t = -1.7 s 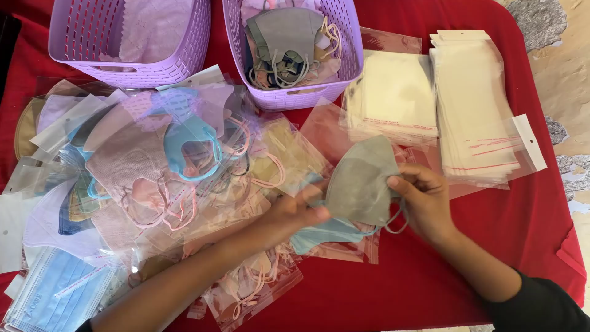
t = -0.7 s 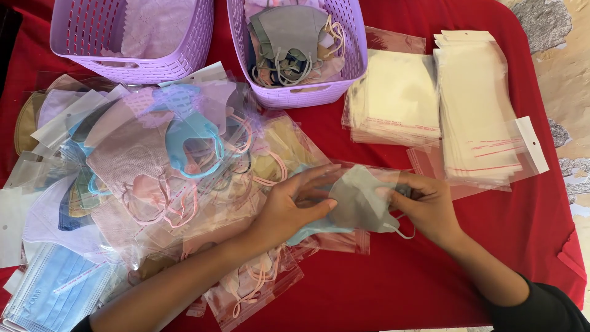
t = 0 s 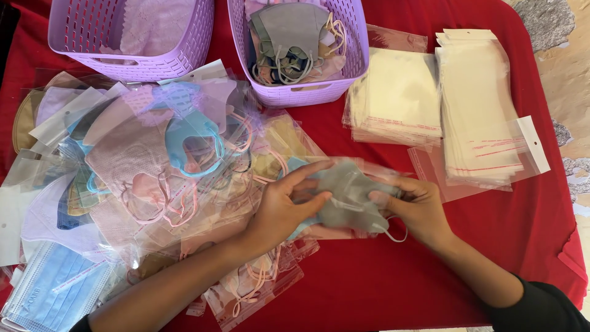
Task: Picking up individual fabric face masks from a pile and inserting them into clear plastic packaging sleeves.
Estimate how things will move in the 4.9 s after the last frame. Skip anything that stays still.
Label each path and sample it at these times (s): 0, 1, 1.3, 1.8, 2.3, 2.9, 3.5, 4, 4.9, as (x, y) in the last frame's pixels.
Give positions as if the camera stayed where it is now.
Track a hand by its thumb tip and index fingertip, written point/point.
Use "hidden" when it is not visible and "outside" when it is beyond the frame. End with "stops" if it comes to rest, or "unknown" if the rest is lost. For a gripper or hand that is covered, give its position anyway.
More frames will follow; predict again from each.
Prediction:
light gray fabric mask: (350, 196) (348, 196) (344, 203) (343, 193) (197, 148) (164, 147) stops
light gray fabric mask: (289, 29) (289, 29) (289, 29) (289, 29) (289, 29) (289, 29) (299, 31) (307, 4) (330, 197)
clear plastic sleeve: (348, 196) (353, 194) (356, 200) (354, 190) (202, 155) (173, 152) stops
left hand: (330, 195)/(329, 161) (325, 193)/(332, 166) (337, 213)/(345, 190) (320, 185)/(315, 173) (170, 127)/(169, 128) (215, 49)/(224, 40) (287, 11)/(281, 4) outside (319, 178)/(330, 182)
right hand: (370, 197)/(371, 182) (364, 197)/(364, 180) (353, 206)/(351, 191) (385, 208)/(384, 199) (355, 208)/(349, 175) (349, 209)/(341, 179) (352, 210)/(345, 179) (361, 196)/(355, 166) (396, 156)/(390, 155)

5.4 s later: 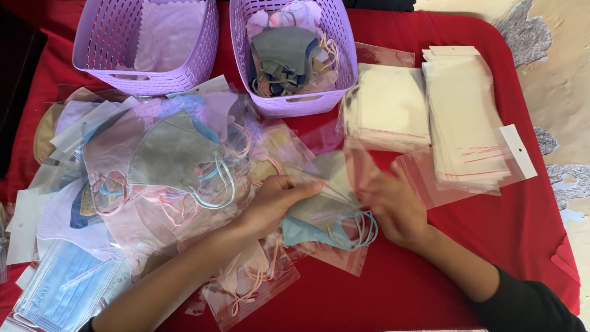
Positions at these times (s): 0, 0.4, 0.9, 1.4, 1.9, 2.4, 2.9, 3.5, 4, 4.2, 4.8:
light gray fabric mask: (324, 192) (332, 184) (426, 139) (351, 167) (360, 190) (354, 175) (350, 182) (342, 186) (337, 196) stops
clear plastic sleeve: (334, 175) (342, 157) (301, 125) (293, 137) (314, 158) (322, 159) (333, 166) (335, 178) (338, 187) (337, 186) (342, 188)
left hand: (326, 182)/(324, 190) (330, 190)/(332, 188) (289, 160)/(297, 151) (307, 175)/(307, 163) (333, 232)/(346, 195) (309, 186)/(306, 153) (320, 195)/(318, 159) (316, 191)/(317, 169) (319, 195)/(318, 170) (318, 194)/(316, 167) (330, 207)/(332, 176)
right hand: (373, 207)/(364, 196) (343, 199)/(343, 186) (440, 162)/(450, 161) (378, 181)/(378, 171) (373, 188)/(371, 180) (376, 180)/(393, 149) (368, 181)/(371, 170) (357, 194)/(360, 174) (367, 198)/(361, 190) (374, 195)/(365, 183) (353, 197)/(354, 186)

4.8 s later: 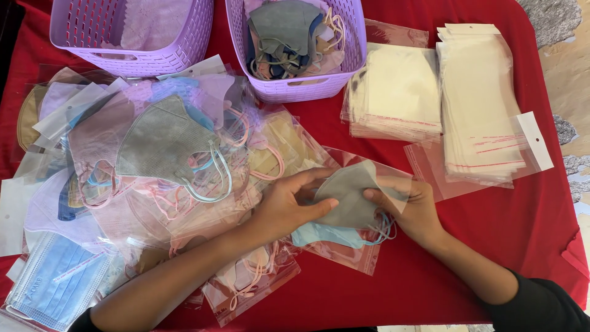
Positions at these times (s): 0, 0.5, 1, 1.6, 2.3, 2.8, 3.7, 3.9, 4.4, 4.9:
light gray fabric mask: (348, 196) (350, 197) (320, 184) (173, 137) stops
green fabric mask: (284, 23) (284, 23) (284, 23) (284, 23) (299, 29) (300, 12) (343, 189) (347, 212) (339, 205) (341, 179)
clear plastic sleeve: (358, 192) (364, 195) (333, 182) (181, 141) stops
clear plastic sleeve: hidden hidden hidden hidden hidden hidden hidden (401, 90) (363, 151) (325, 137)
left hand: (338, 206)/(341, 171) (330, 203)/(329, 180) (282, 168)/(291, 124) (213, 58)/(211, 68) (281, 14)/(287, 9) (289, 2)/outside (312, 179)/(330, 138) (326, 198)/(350, 182) (316, 157)/(340, 174) (334, 177)/(334, 169)
right hand: (362, 193)/(363, 181) (357, 196)/(357, 189) (376, 195)/(375, 170) (351, 217)/(343, 184) (350, 216)/(343, 184) (349, 219)/(342, 187) (406, 138)/(402, 116) (413, 132)/(411, 126) (382, 196)/(371, 197) (359, 186)/(366, 145)

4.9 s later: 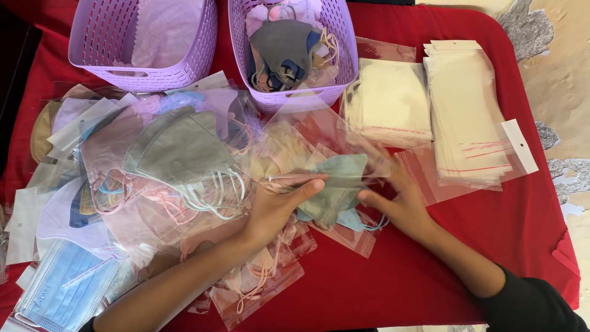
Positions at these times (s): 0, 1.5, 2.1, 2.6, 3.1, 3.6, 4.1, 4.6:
green fabric mask: (334, 187) (363, 187) (349, 192) (345, 185) (343, 192) (336, 199) (338, 193) (203, 163)
clear plastic sleeve: (318, 148) (325, 178) (336, 187) (338, 183) (341, 189) (345, 195) (351, 191) (210, 165)
left hand: (327, 184)/(327, 177) (348, 225)/(356, 189) (319, 195)/(322, 168) (317, 188)/(319, 164) (316, 186)/(318, 166) (339, 206)/(332, 162) (319, 198)/(318, 170) (181, 155)/(160, 73)
right hand: (351, 194)/(357, 154) (378, 190)/(375, 188) (372, 193)/(373, 172) (371, 187)/(372, 177) (364, 188)/(365, 173) (355, 195)/(356, 181) (358, 194)/(359, 179) (362, 195)/(356, 174)

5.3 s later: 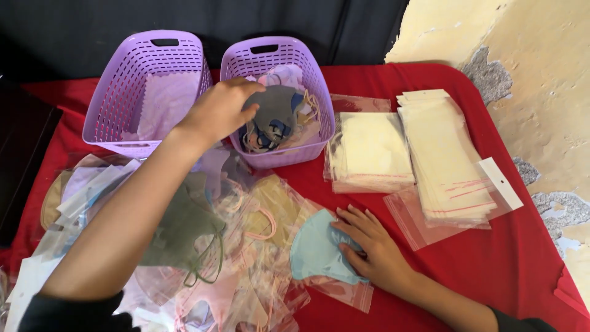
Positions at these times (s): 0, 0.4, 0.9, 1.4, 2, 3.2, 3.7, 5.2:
dark gray fabric mask: (273, 105) (272, 106) (271, 102) (272, 111) (334, 266) (323, 236) (330, 226) (355, 204)
clear plastic sleeve: hidden hidden hidden hidden (374, 152) (318, 209) (306, 202) (266, 195)
light blue mask in clear sleeve: (320, 249) (320, 249) (320, 249) (320, 249) (320, 249) (319, 232) (302, 224) (302, 224)
left hand: (255, 105)/(263, 88) (269, 103)/(277, 82) (264, 90)/(261, 78) (258, 103)/(259, 90) (316, 257)/(329, 236) (310, 222)/(314, 225) (309, 226)/(312, 220) (290, 215)/(276, 194)
right hand: (341, 246)/(332, 223) (340, 246)/(330, 224) (341, 247)/(331, 224) (346, 238)/(335, 216) (388, 190)/(385, 186) (347, 248)/(351, 257) (345, 238)/(352, 232) (375, 217)/(372, 208)

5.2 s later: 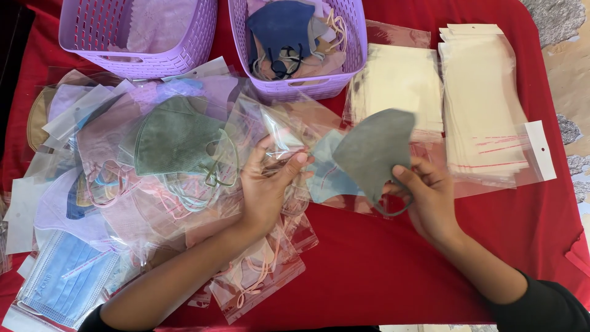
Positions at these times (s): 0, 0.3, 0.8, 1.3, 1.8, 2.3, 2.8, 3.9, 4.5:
dark gray fabric mask: (375, 152) (357, 166) (353, 173) (357, 177) (349, 198) (345, 188) (346, 193) (188, 147) (188, 147)
clear plastic sleeve: (277, 134) (286, 129) (313, 144) (333, 165) (347, 194) (349, 186) (354, 193) (198, 151) (198, 151)
left hand: (303, 157)/(288, 133) (310, 163)/(293, 130) (325, 176)/(310, 137) (349, 220)/(338, 173) (344, 208)/(344, 175) (343, 202)/(336, 170) (341, 206)/(338, 172) (163, 134)/(152, 87) (278, 19)/outside
right hand: (395, 167)/(392, 158) (382, 182)/(377, 173) (371, 186)/(365, 180) (379, 181)/(377, 166) (372, 198)/(369, 183) (377, 187)/(378, 176) (374, 193)/(376, 180) (362, 201)/(358, 170) (354, 206)/(350, 172)

